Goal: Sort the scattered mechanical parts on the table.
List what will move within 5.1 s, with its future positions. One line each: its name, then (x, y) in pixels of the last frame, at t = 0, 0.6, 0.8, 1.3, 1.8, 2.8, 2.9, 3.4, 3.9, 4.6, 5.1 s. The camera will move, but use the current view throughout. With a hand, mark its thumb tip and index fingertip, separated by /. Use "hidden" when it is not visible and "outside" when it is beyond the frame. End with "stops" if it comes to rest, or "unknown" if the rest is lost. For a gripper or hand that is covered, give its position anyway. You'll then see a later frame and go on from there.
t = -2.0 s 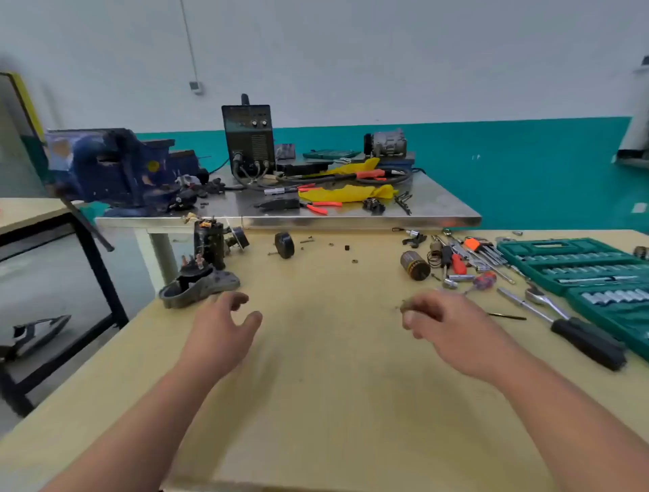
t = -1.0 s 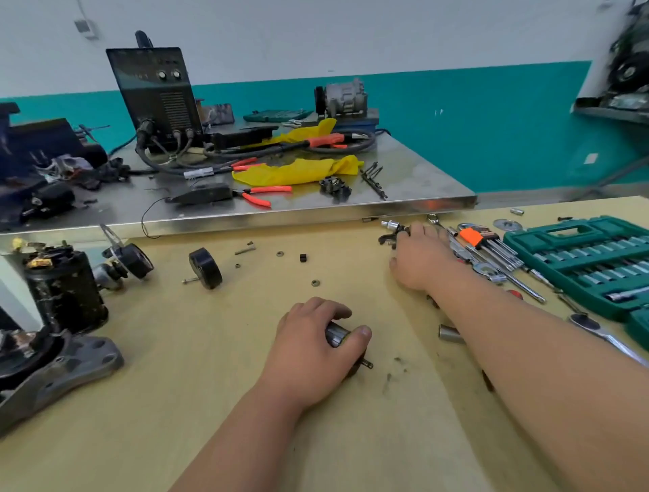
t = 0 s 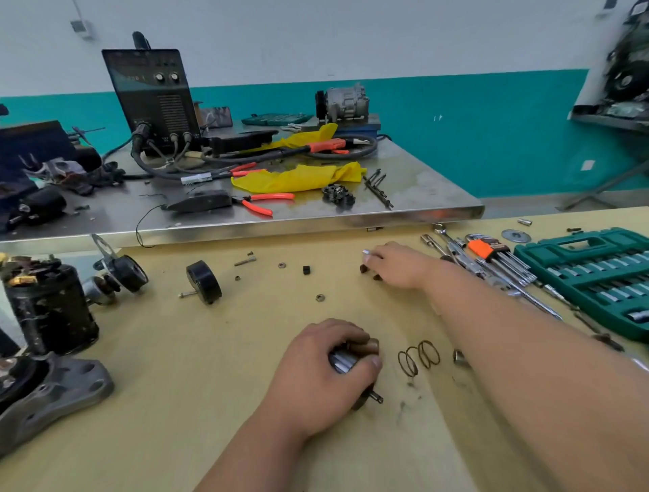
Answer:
copper-wound armature rotor: (348, 365) outside (325, 491) (319, 457) (307, 448) hidden hidden hidden outside stops
copper-colored solenoid plunger: (365, 347) hidden hidden hidden (336, 371) (324, 408) (324, 408) (324, 408) (324, 408) (324, 408) (335, 402)
black forked shift lever: (369, 271) (351, 389) (359, 378) (359, 378) (360, 363) (401, 471) stops
short chrome socket: (368, 254) (338, 377) (338, 377) (338, 377) (342, 362) (283, 361) stops
black cylindrical motor body: (49, 306) (49, 306) (49, 306) (49, 306) (49, 306) (106, 288) (128, 283) (196, 280) (222, 371) hidden hidden
grey cast aluminium housing: (51, 396) (51, 396) (51, 396) (51, 396) (51, 396) (130, 373) (151, 370) (224, 366) (258, 468) outside (338, 437)
black solenoid with copper terminals: (14, 377) (14, 377) (14, 377) (14, 377) (14, 377) (122, 338) (141, 335) (215, 338) (241, 433) outside (303, 435)
gear shaft assembly with plate: (117, 276) (117, 276) (117, 276) (117, 276) (117, 276) (149, 264) (166, 260) (224, 256) (273, 334) outside outside
black round end cap: (204, 282) (204, 282) (204, 282) (204, 282) (204, 282) (204, 282) (204, 282) (245, 285) (289, 358) (336, 348) (336, 348)
left hand: (378, 363)/(379, 345) (333, 401)/(340, 413) (337, 399)/(339, 404) (337, 393)/(338, 390) (170, 345)/(159, 313) (93, 247)/(123, 259) (121, 248)/(146, 263) (187, 244)/(211, 258) (202, 306)/(233, 318) outside/(222, 455) (323, 461)/(272, 376)
right hand: (363, 255)/(366, 255) (358, 327)/(349, 333) (397, 305)/(420, 288) (412, 337)/(408, 330) (335, 376)/(354, 321) (278, 228)/(280, 237) (263, 228)/(265, 235) (248, 234)/(250, 255) (290, 294)/(281, 326) outside/(351, 440) outside/(341, 441)

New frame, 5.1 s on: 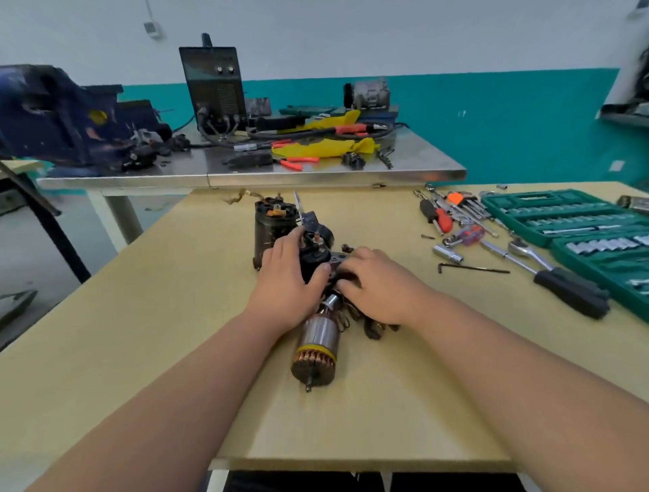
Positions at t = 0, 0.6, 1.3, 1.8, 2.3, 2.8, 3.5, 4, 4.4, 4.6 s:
copper-wound armature rotor: (317, 347) (317, 347) (303, 303) stops
copper-colored solenoid plunger: (337, 293) (346, 288) (367, 278) (379, 257) (381, 262) (378, 272) (369, 276) (358, 275) (364, 269) (362, 270)
short chrome socket: (331, 301) (329, 274) (342, 280) (355, 244) (367, 297) stops
black solenoid with copper terminals: (313, 254) (325, 240) stops
gear shaft assembly with plate: (308, 221) (308, 221) (308, 221) (308, 221) hidden hidden (317, 214) (315, 212) (318, 209) (318, 206)
left hand: (323, 260)/(299, 222) (339, 288)/(321, 290) (318, 276)/(309, 272) (314, 258)/(298, 260) (305, 200)/(310, 193) (291, 227)/(292, 204) (295, 214)/(300, 197) (302, 222)/(300, 200) (328, 208)/(302, 193) (337, 211)/(300, 201)
right hand: (335, 279)/(334, 269) (337, 279)/(336, 275) (360, 274)/(355, 258) (364, 250)/(358, 251) (376, 241)/(371, 233) (375, 256)/(372, 245) (374, 258)/(367, 241) (359, 274)/(349, 269) (370, 268)/(359, 268) (367, 268)/(357, 268)

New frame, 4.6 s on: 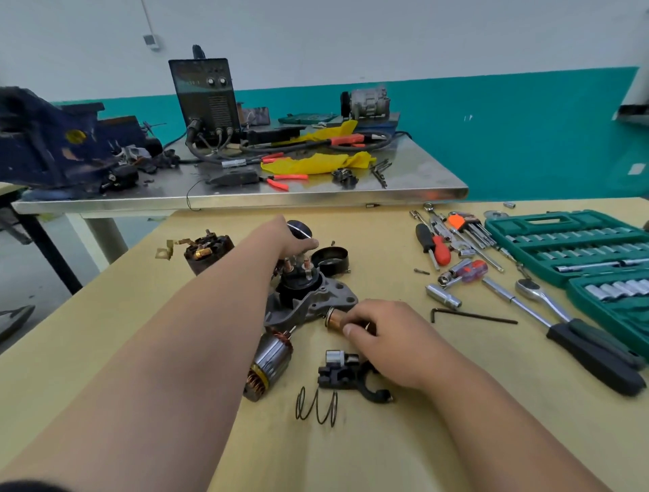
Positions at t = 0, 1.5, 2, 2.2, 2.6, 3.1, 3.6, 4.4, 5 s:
copper-wound armature rotor: (268, 365) (263, 363) (223, 362) (242, 362) (233, 350) (185, 359) (155, 388) stops
copper-colored solenoid plunger: (338, 321) (294, 378) (294, 378) (294, 378) (294, 378) (294, 378) (295, 377) (310, 328) (359, 295)
black cylindrical motor body: (208, 253) (208, 253) (208, 253) (208, 253) (208, 253) (208, 253) (213, 269) (205, 280) (205, 280)
grey cast aluminium housing: (309, 303) (309, 303) (309, 303) (309, 303) (309, 303) (281, 324) (271, 328) stops
black solenoid with copper terminals: (299, 283) (299, 283) (299, 283) (299, 283) (299, 283) (271, 300) stops
gear shaft assembly with plate: (297, 235) (425, 277) (386, 317) (370, 321) (390, 316) (404, 308) (417, 311) stops
left hand: (318, 240)/(280, 227) (291, 363)/(274, 315) (252, 361)/(245, 314) (286, 350)/(266, 289) (272, 349)/(264, 318) (253, 347)/(246, 322) (251, 258)/(193, 238) (236, 274)/(203, 250) (234, 272)/(179, 230)
right hand: (343, 321)/(333, 318) (431, 259)/(424, 259) (428, 275)/(432, 258) (393, 274)/(391, 256) (378, 296)/(388, 294) (408, 289)/(398, 279) (305, 346)/(304, 325) (322, 316)/(318, 285) (380, 284)/(368, 258)

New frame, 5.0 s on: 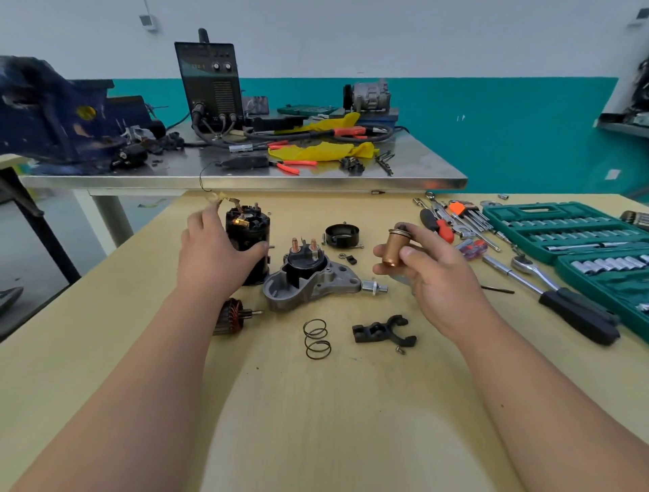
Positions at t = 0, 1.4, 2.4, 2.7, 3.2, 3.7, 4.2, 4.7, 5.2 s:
copper-wound armature rotor: (229, 317) (229, 317) (193, 293) (225, 287) (208, 286) stops
copper-colored solenoid plunger: (396, 249) (374, 290) hidden hidden (392, 306) stops
coil spring: (316, 339) (316, 339) (316, 339) (316, 339) (320, 334) (294, 334) (294, 334) (294, 334) (315, 366)
black forked shift lever: (384, 332) (329, 265) (358, 317) stops
black cylindrical motor body: (247, 241) (232, 240) (232, 240) (232, 240) (228, 235) (176, 241) (240, 237) (256, 237) (259, 244)
black solenoid with copper terminals: (304, 262) (304, 262) (304, 262) (304, 262) (304, 262) (304, 262) (307, 258) (342, 216) (452, 280)
left hand: (265, 240)/(214, 200) (325, 269)/(333, 263) (300, 262)/(304, 258) (234, 275)/(220, 250) (248, 219)/(207, 218) (160, 217)/(178, 230) (268, 237)/(226, 201) (278, 250)/(246, 215) (336, 381)/(322, 334)
right hand: (402, 250)/(392, 227) (348, 297)/(345, 269) (367, 293)/(353, 277) (301, 340)/(291, 291) (307, 336)/(300, 298) (307, 262)/(313, 225) (295, 263)/(307, 234) (354, 191)/(330, 208) (449, 247)/(428, 262)

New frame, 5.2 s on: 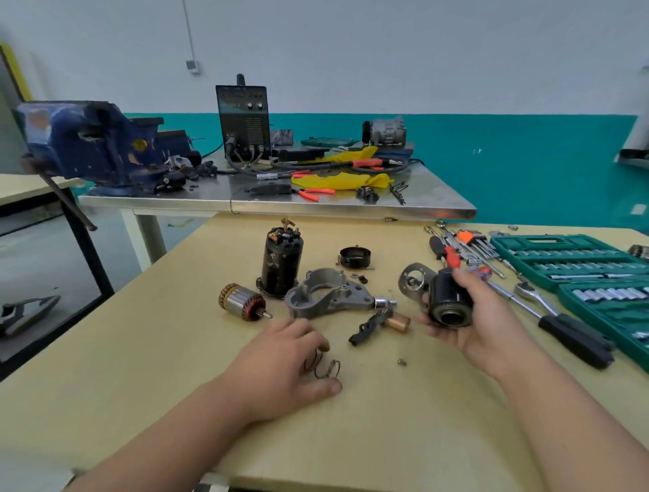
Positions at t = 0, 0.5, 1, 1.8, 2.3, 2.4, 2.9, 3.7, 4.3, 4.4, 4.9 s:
coil spring: (324, 366) (227, 341) stops
black cylindrical motor body: (281, 261) (281, 261) (281, 261) (181, 225) (216, 246) (226, 247) (248, 250) (254, 251) (273, 253) stops
grey cast aluminium housing: (327, 294) (327, 294) (325, 288) (299, 207) (280, 240) (305, 240) stops
black solenoid with copper terminals: (450, 298) (448, 321) (473, 324) stops
black round end cap: (355, 258) (355, 258) (355, 258) (355, 258) (355, 258) (354, 258) (349, 262) (307, 285) stops
left hand: (343, 382)/(332, 342) (306, 311)/(293, 285) (284, 268)/(245, 246) (194, 228)/(178, 230) (228, 247)/(208, 237) (237, 248)/(219, 237) (255, 252)/(240, 238) (260, 251)/(245, 238) (278, 254)/(270, 241) (277, 254)/(270, 242) (374, 298)/(370, 269)
right hand: (448, 269)/(429, 282) (424, 317)/(444, 290) (346, 290)/(349, 263) (289, 206)/(290, 211) (286, 239)/(280, 235) (317, 218)/(314, 210) (334, 258)/(351, 254) (389, 255)/(386, 260) (363, 257)/(359, 254) (366, 263)/(360, 261) (414, 241)/(410, 228)

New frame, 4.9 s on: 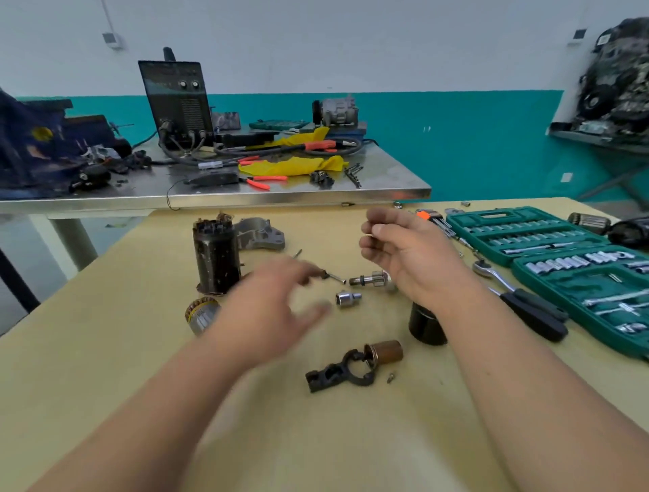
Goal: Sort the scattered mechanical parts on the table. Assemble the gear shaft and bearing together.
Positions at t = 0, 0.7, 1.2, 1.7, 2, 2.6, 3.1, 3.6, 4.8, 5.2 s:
copper-colored solenoid plunger: (384, 353) (384, 353) (384, 353) (384, 353) (384, 353) (384, 353) (384, 353) (377, 335) hidden (308, 274)
black solenoid with copper terminals: (428, 324) (428, 324) (428, 324) (428, 324) (428, 324) (428, 324) (428, 318) (440, 310) (471, 282) (471, 285)
gear shaft assembly with plate: (377, 280) (377, 280) (377, 280) (377, 280) (377, 280) (377, 280) (377, 280) (377, 280) (377, 280) (407, 282)
left hand: (331, 300)/(325, 265) (393, 383)/(381, 356) (358, 303)/(373, 320) (347, 298)/(364, 336) (346, 300)/(358, 333) (325, 298)/(345, 327) (338, 295)/(350, 311) (396, 346)/(381, 307) (376, 334)/(364, 329) (387, 264)/(373, 292)
right hand: (371, 230)/(365, 216) (449, 256)/(432, 237) (353, 285)/(347, 277) outside outside outside (398, 307)/(423, 261) (433, 276)/(415, 290) (471, 253)/(439, 267) (469, 258)/(446, 270)

